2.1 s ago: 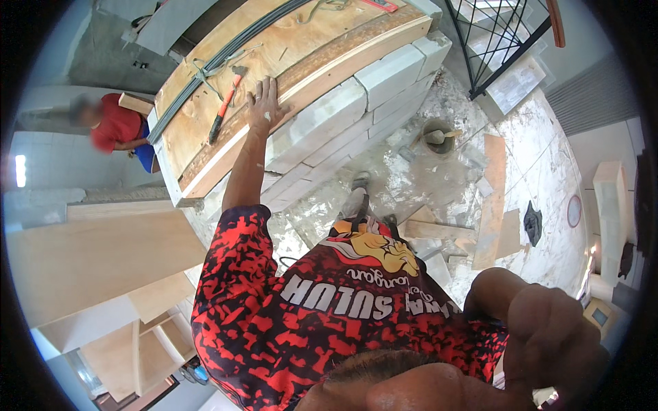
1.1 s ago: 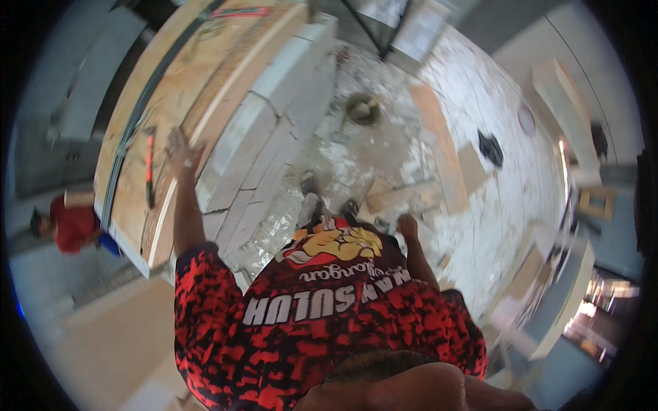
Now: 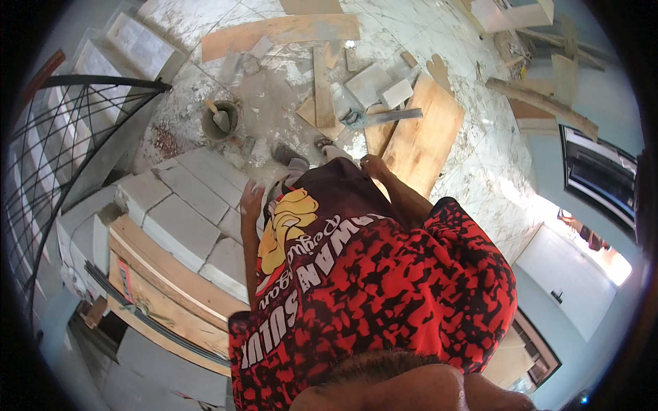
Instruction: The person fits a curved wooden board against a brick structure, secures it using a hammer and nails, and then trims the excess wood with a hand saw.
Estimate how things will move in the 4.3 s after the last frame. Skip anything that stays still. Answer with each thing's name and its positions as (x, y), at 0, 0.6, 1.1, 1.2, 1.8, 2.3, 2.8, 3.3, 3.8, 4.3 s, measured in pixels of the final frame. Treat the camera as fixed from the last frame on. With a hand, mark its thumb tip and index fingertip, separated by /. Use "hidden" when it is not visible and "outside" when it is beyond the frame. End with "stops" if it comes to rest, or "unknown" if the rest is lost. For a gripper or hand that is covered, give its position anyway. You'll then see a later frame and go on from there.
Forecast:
long plywood board with white paint patch: (280, 32) (280, 32) (280, 32) (280, 32) (265, 34) (266, 27) (240, 13) (171, 176) (269, 327) (270, 328)
left hand: (258, 186)/(249, 179) (246, 201)/(241, 199) (291, 198)/(295, 204) (286, 193)/(292, 201) (290, 185)/(297, 196) (301, 179)/(304, 188) (273, 117)/(266, 124) (209, 171)/(199, 179) (287, 314)/(271, 306) (300, 319)/(288, 313)
right hand: (361, 165)/(362, 162) (351, 131)/(353, 130) (310, 53)/(309, 55) (313, 51)/(314, 52) (296, 40)/(296, 33) (285, 30)/(284, 25) (293, 8)/(291, 8) (231, 77)/(217, 81) (239, 271)/(230, 280) (229, 332)/(230, 342)

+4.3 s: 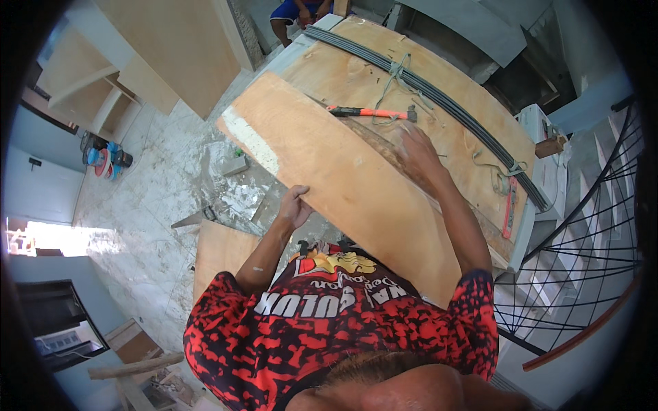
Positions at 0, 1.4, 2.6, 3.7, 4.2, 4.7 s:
long plywood board with white paint patch: (344, 185) (373, 190) (383, 192) (366, 177) (353, 170) (350, 169)
left hand: (305, 185)/(320, 180) (342, 196)/(358, 195) (280, 108)/(275, 99) (296, 104)/(288, 107) (289, 107)/(284, 109) (287, 121)/(288, 122)
right hand: (398, 149)/(398, 128) (494, 266)/(502, 260) (469, 268)/(465, 269) (404, 174)/(412, 159) (331, 124)/(332, 110) (339, 128)/(339, 117)

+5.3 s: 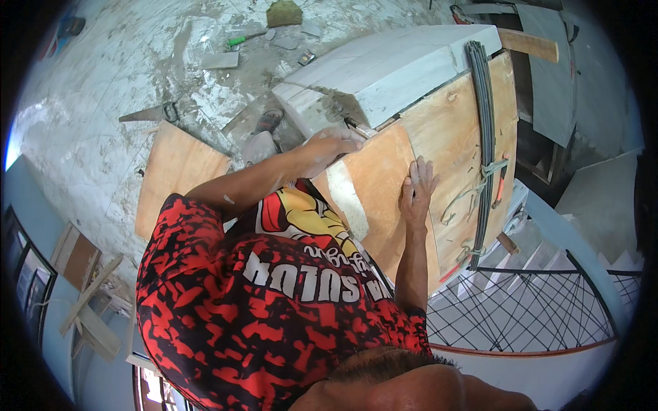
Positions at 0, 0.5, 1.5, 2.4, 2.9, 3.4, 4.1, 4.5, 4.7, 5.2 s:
long plywood board with white paint patch: (382, 200) (378, 208) (400, 227) (394, 215) stops
claw hammer with orange and black handle: (501, 185) (501, 185) (501, 185) (501, 185) (501, 185) (493, 163) (469, 236) (407, 200) stops
small metal nail: hidden hidden hidden (392, 125) (397, 124) (383, 118) (400, 123) (410, 129) (414, 93) (398, 136)
left hand: (361, 147)/(367, 148) (362, 151)/(357, 157) (381, 128)/(389, 126) (381, 130)/(395, 121) (387, 129)/(397, 124) (377, 120)/(385, 117) (393, 128)/(394, 123) (408, 135)/(410, 132) (414, 112)/(417, 108) (396, 137)/(399, 133)
right hand: (408, 179)/(411, 163) (405, 182)/(408, 167) (427, 167)/(433, 158) (392, 128)/(395, 122) (409, 142)/(414, 137) (505, 169)/(495, 171) (466, 234)/(470, 228) (402, 213)/(418, 195) (398, 213)/(414, 195) (395, 212)/(413, 194)

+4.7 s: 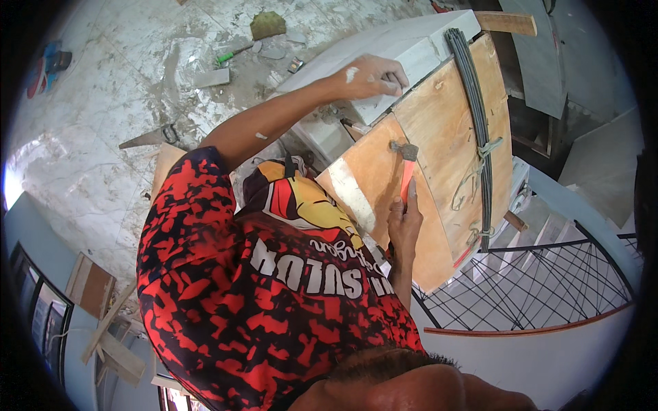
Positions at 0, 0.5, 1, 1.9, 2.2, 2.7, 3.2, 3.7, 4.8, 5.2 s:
long plywood board with white paint patch: (389, 200) (389, 200) (389, 200) (389, 200) (389, 200) (402, 202) (396, 199) (392, 199) stops
claw hammer with orange and black handle: (405, 187) (403, 189) (410, 183) (393, 170) (391, 172) (394, 172) (414, 178) (436, 223) (475, 242) (458, 249)
small metal nail: (396, 82) (389, 126) (388, 121) (386, 120) (387, 125) stops
left hand: (399, 100)/(401, 96) (386, 127)/(389, 123) (383, 125)/(394, 110) (379, 120)/(389, 104) (361, 129)/(362, 113) (366, 136)/(359, 138) stops
right hand: (400, 200)/(412, 180) (396, 199)/(411, 180) (396, 202)/(412, 182) (384, 193)/(398, 175) (384, 193)/(396, 175) (388, 195)/(400, 178) (397, 210)/(412, 192) (398, 213)/(416, 194) (431, 226)/(427, 223) (419, 214)/(416, 208)

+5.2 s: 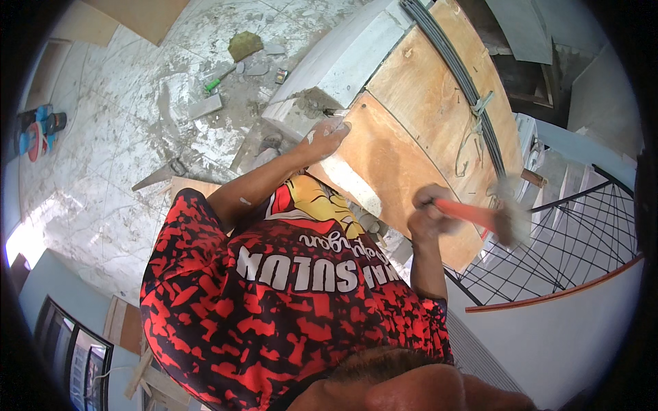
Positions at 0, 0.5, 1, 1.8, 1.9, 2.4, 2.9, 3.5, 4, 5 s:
long plywood board with white paint patch: (399, 178) (400, 179) (398, 176) (396, 190) (386, 189) (375, 172) (375, 172) (375, 172) (375, 172) (394, 162)
claw hammer with orange and black handle: (468, 213) (394, 143) (443, 166) (374, 145) (394, 153) (428, 263) (435, 276) (446, 272) (460, 268) (464, 259)
small metal nail: hidden hidden hidden hidden hidden hidden hidden (470, 101) (476, 231) (473, 238)
left hand: (350, 126)/(348, 127) (350, 125)/(345, 125) (350, 125)/(348, 127) (339, 125)/(339, 130) (331, 124)/(332, 130) (352, 114)/(332, 113) (442, 81)/(444, 80) (475, 106)/(470, 100) (476, 235)/(474, 230) (472, 239)/(474, 238)
right hand: (419, 185)/(415, 180) (403, 175)/(407, 156) (410, 181)/(420, 160) (381, 177)/(388, 156) (389, 182)/(399, 166) (417, 256)/(415, 257) (424, 273)/(422, 272) (447, 264)/(443, 265) (456, 261)/(455, 264) (460, 260)/(461, 257)

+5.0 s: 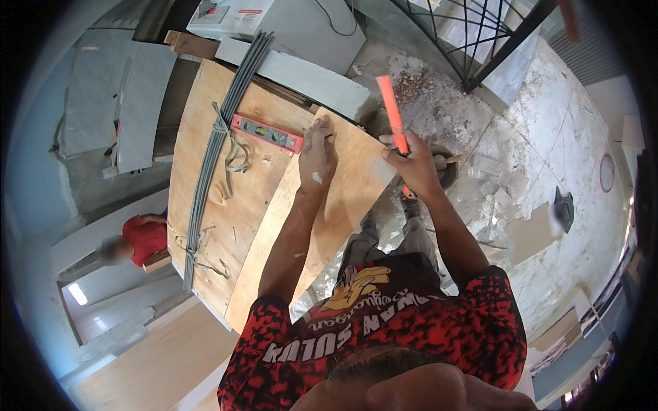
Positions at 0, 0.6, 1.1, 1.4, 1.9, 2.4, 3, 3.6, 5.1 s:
long plywood board with white paint patch: (306, 211) (279, 233) (276, 239) (301, 224) (314, 223) stops
claw hammer with orange and black handle: (395, 123) (405, 169) (411, 165) (410, 136) (377, 151) (364, 148) (373, 145) (360, 152) (366, 140)
small metal nail: (327, 135) (303, 146) (301, 147) (314, 144) (301, 140) (306, 130) (327, 115) (324, 110) (330, 115)
left hand: (330, 137)/(327, 129) (306, 147)/(302, 142) (306, 149)/(297, 144) (315, 144)/(314, 138) (304, 135)/(303, 132) (310, 128)/(309, 122) (328, 117)/(325, 111) (329, 118)/(315, 107) (326, 126)/(312, 111)
right hand: (386, 151)/(390, 134) (373, 197)/(382, 184) (380, 189)/(387, 181) (422, 167)/(413, 150) (398, 180)/(391, 150) (383, 173)/(373, 145) (386, 172)/(382, 144) (387, 191)/(373, 166) (396, 177)/(392, 154)

